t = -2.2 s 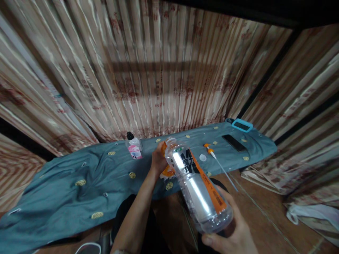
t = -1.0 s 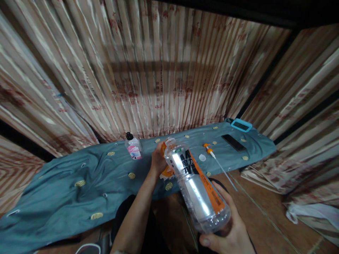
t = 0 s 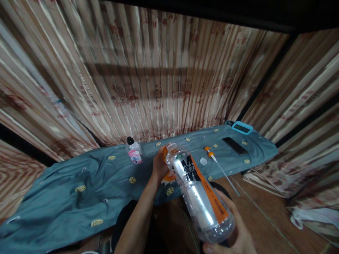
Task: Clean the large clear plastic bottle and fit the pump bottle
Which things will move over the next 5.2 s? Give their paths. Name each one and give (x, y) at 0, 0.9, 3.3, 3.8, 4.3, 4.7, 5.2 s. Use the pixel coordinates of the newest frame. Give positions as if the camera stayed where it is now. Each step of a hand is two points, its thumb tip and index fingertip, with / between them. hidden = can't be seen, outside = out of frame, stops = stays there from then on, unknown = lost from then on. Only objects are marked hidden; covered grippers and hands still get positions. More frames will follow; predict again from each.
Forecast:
right hand: (205, 245)/(213, 193) (211, 238)/(214, 192) unknown

